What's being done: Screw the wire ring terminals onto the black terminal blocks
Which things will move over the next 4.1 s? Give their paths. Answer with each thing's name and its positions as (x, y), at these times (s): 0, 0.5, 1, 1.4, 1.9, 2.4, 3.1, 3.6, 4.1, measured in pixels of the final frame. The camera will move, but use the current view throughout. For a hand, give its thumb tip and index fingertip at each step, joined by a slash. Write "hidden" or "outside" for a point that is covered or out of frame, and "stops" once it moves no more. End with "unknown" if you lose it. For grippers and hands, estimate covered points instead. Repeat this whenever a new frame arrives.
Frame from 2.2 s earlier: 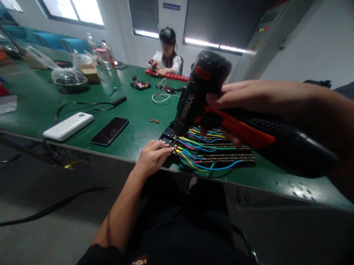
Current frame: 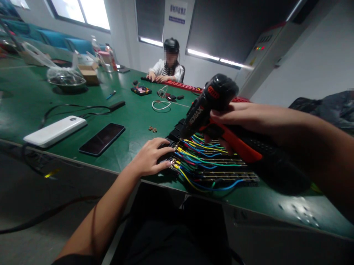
black and orange cordless drill: (222, 127) (214, 127) (215, 124) (215, 123) (214, 122) (213, 123) (212, 125) (209, 126) (216, 122)
right hand: (207, 118)/(199, 118) (200, 122)/(190, 118) (200, 119)/(190, 119) (201, 119)/(189, 120) (199, 118)/(191, 126) (197, 117)/(192, 127) (197, 119)/(187, 126) (195, 123)/(184, 125) (201, 113)/(191, 121)

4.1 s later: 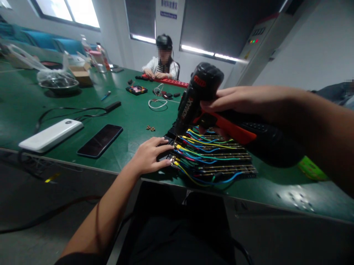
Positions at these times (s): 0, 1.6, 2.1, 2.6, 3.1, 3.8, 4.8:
black and orange cordless drill: (213, 116) hidden (207, 118) (208, 121) (209, 124) stops

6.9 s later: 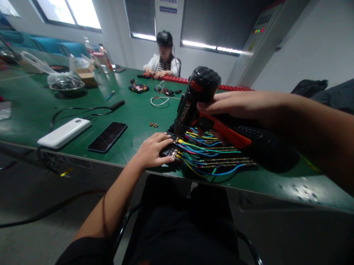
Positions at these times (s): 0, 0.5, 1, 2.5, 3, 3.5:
black and orange cordless drill: (212, 118) (211, 120) (203, 115) (201, 116) (202, 118) (251, 112)
right hand: (192, 110)/(185, 118) (191, 111)/(184, 121) (186, 110)/(184, 121) (187, 112)/(184, 115) (187, 116)/(185, 122) (236, 96)/(219, 104)

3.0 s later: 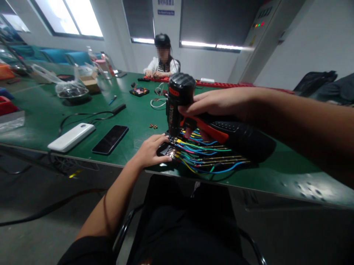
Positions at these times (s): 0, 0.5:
black and orange cordless drill: (192, 119) (238, 110)
right hand: (177, 117)/(176, 122) (222, 95)/(208, 103)

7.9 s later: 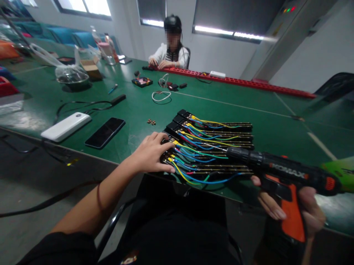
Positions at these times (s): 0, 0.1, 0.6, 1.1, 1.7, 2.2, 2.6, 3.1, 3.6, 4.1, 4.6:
black and orange cordless drill: (282, 187) (285, 186) (274, 141) (236, 112) (221, 107) (218, 107) (210, 105) (199, 107) (196, 107) (194, 105) (192, 105)
left hand: (175, 171)/(175, 146) (175, 172)/(175, 146) (174, 171)/(175, 146) (173, 155)/(173, 138) (175, 140)/(177, 130) (176, 141)/(178, 131) (175, 139)/(178, 131) (171, 137)/(176, 130) (169, 135)/(175, 128) (167, 135)/(175, 123) (167, 137)/(175, 123)
right hand: (304, 182)/(266, 175) (304, 179)/(265, 174) (277, 129)/(250, 132) (228, 100)/(215, 100) (211, 99)/(203, 100) (208, 103)/(199, 103) (203, 103)/(187, 99) (190, 107)/(180, 110) (184, 103)/(175, 107) (181, 100)/(177, 103) (178, 102)/(179, 103)

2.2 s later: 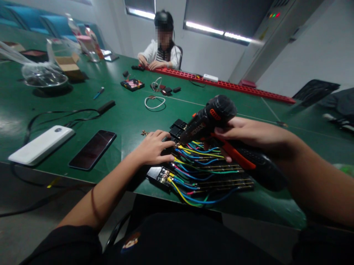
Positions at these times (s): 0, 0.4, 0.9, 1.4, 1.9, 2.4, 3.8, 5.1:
black and orange cordless drill: (222, 138) (216, 138) (205, 142) (201, 140) (199, 140) (198, 141) (217, 140) (211, 140)
left hand: (175, 159)/(175, 146) (174, 157)/(176, 146) (169, 155)/(173, 146) (167, 153)/(173, 144) (165, 153)/(172, 139) (165, 154)/(173, 139) (169, 148)/(176, 144) (168, 149)/(174, 144)
right hand: (214, 136)/(201, 128) (209, 138)/(190, 127) (196, 143)/(183, 140) (189, 138)/(177, 135) (186, 136)/(180, 134) (183, 138)/(183, 136) (203, 130)/(194, 126) (194, 133)/(187, 128)

